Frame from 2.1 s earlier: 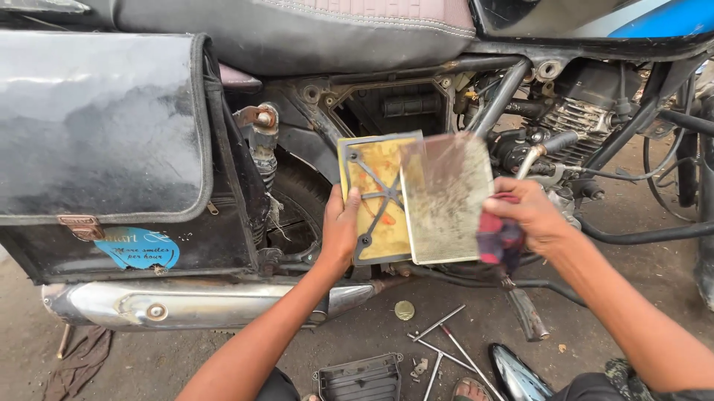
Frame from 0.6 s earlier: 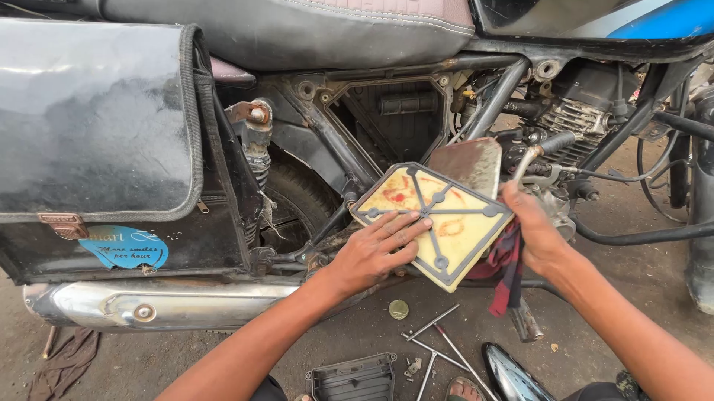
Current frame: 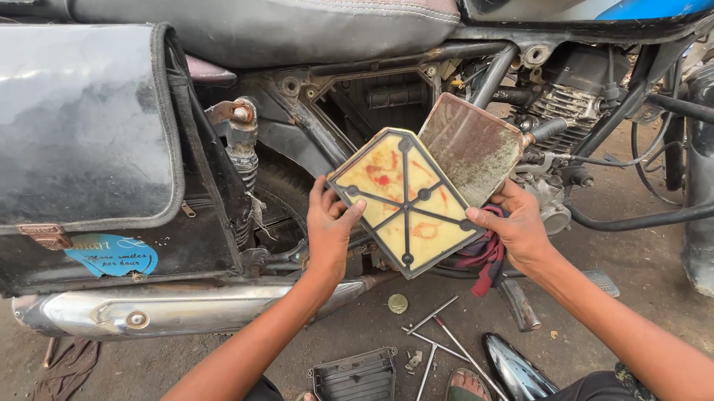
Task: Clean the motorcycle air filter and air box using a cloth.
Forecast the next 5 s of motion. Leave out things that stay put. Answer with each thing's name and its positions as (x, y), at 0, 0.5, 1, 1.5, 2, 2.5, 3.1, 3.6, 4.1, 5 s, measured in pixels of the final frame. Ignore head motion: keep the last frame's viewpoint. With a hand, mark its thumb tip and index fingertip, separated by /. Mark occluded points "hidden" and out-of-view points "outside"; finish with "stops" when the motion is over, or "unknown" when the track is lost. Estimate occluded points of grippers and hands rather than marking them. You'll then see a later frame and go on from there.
yellow foam air filter with black frame: (404, 203) (396, 210) (389, 223) (387, 246) (348, 400) outside (402, 383) stops
dirty metal mesh filter screen: (469, 150) (492, 204) (550, 202) (452, 228) (395, 382) (419, 383) stops
red and navy cloth: (484, 252) (539, 249) (505, 254) (509, 280) (493, 317) (462, 340) (437, 264) (410, 157) (363, 92) (314, 114)
left hand: (362, 203)/(328, 176) (358, 196)/(359, 184) (361, 200)/(363, 193) (375, 225)/(368, 207) (399, 368)/(400, 324) (380, 372)/(362, 340) (423, 284)/(427, 281) (372, 199)/(364, 168) (368, 208)/(366, 179) (336, 148)/(333, 150)
right hand: (469, 212)/(469, 185) (503, 185)/(507, 184) (499, 202)/(495, 199) (483, 228)/(481, 228) (451, 309)/(450, 297) (459, 343)/(439, 328) (445, 242)/(446, 220) (411, 161)/(419, 144) (363, 98)/(372, 84) (333, 121)/(321, 101)

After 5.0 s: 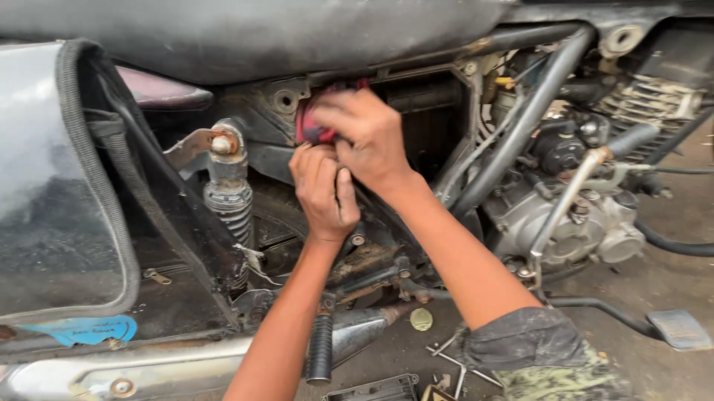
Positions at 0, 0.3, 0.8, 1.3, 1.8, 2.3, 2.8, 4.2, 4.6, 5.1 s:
red and navy cloth: (317, 120) (427, 174) (441, 109) (413, 179) (394, 149) (402, 171) (412, 199) (347, 136) (395, 182) (436, 144)
left hand: (347, 167)/(343, 167) (356, 166)/(352, 165) (359, 163)/(354, 167) (361, 163)/(356, 167) (356, 165)/(351, 168) (358, 166)/(352, 170) (355, 164)/(349, 166) (319, 166)/(323, 145) (315, 165)/(322, 149) (319, 170)/(325, 152)
right hand: (343, 127)/(325, 102) (447, 166)/(430, 152) (470, 119)/(472, 112) (413, 182)/(405, 164) (407, 188)/(403, 176) (410, 191)/(405, 182) (447, 212)/(424, 197) (353, 142)/(359, 135) (418, 207)/(402, 186) (454, 161)/(457, 153)

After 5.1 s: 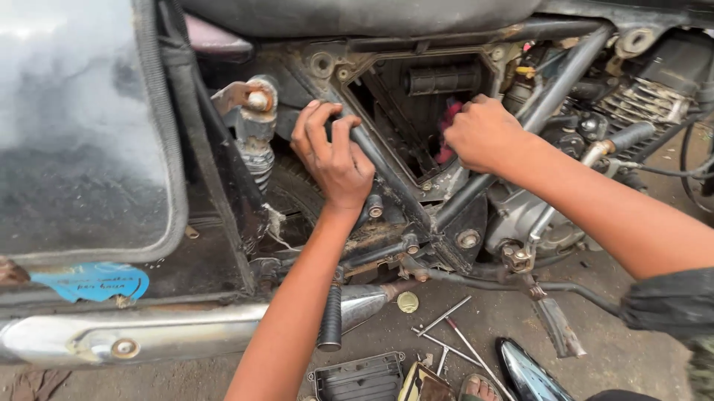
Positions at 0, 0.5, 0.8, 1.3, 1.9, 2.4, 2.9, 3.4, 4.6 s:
red and navy cloth: (448, 127) hidden hidden hidden (426, 133) (463, 147) (493, 207) (467, 162) (430, 135)
right hand: (465, 144)/(468, 137) (432, 158)/(424, 123) (442, 155)/(434, 116) (441, 150)/(429, 128) (459, 93)/(449, 74) (493, 114)/(496, 90) (497, 166)/(487, 155) (484, 120)/(508, 48) (443, 108)/(450, 74)

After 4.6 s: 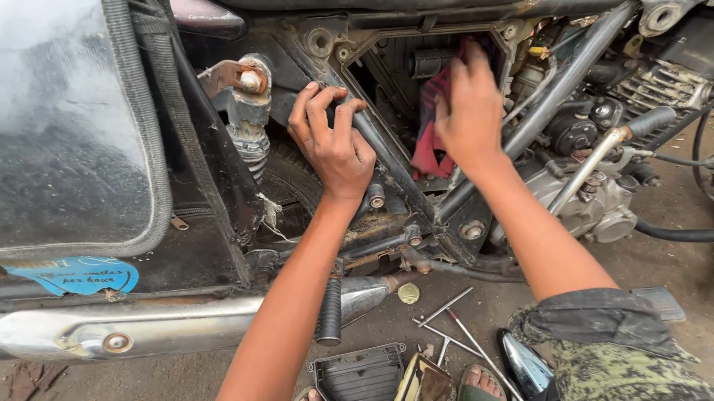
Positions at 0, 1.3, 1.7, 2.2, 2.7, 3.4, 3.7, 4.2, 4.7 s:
red and navy cloth: (433, 125) (422, 88) (425, 111) (449, 89) (378, 78) hidden hidden hidden hidden
left hand: (345, 125)/(360, 106) (343, 130)/(361, 108) (349, 130)/(363, 110) (349, 128)/(366, 110) (358, 133)/(372, 113) (362, 129)/(382, 109) (395, 102)/(404, 95) (396, 117)/(393, 100) (402, 107)/(384, 111)
right hand: (447, 96)/(456, 58) (437, 91)/(438, 39) (422, 85)/(407, 54) (465, 87)/(460, 48) (365, 82)/(375, 80) (364, 83)/(354, 83) (400, 90)/(382, 85) (353, 124)/(348, 114) (392, 114)/(393, 107)

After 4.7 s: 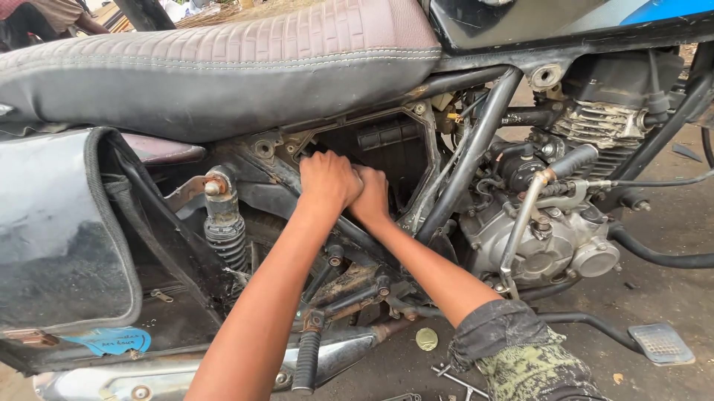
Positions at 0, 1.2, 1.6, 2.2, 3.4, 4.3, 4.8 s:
left hand: (349, 170)/(338, 174) (347, 181)/(342, 176) (349, 173)/(333, 164) (347, 184)/(339, 176) (346, 188)/(339, 181) (351, 180)/(345, 173) (322, 207)/(326, 185)
right hand: (342, 177)/(346, 170) (340, 190)/(350, 176) (336, 190)/(344, 175) (341, 194)/(350, 185) (334, 197)/(354, 181) (337, 197)/(358, 179) (330, 191)/(313, 168)

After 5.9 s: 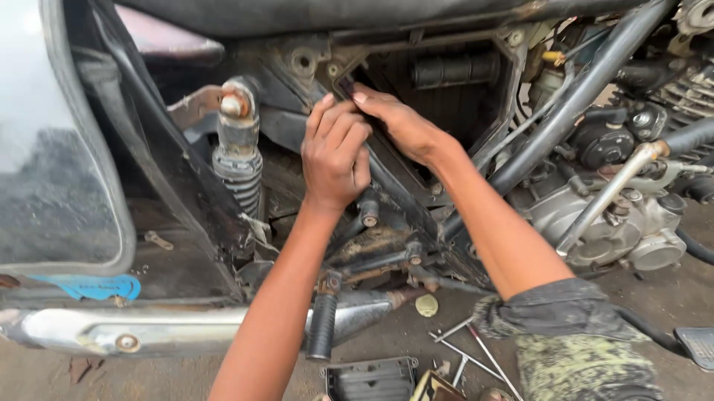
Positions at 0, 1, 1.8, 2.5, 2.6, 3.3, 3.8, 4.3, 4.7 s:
red and navy cloth: (347, 86) hidden hidden (364, 95) (387, 116) (407, 124) (405, 159) (403, 162) hidden
right hand: (363, 95)/(354, 88) (366, 113)/(354, 93) (352, 88)/(343, 90) (374, 115)/(371, 125) (391, 129)/(404, 143) (408, 114)/(422, 106) (344, 83)/(336, 92) (348, 86)/(342, 104) (360, 92)/(347, 83)

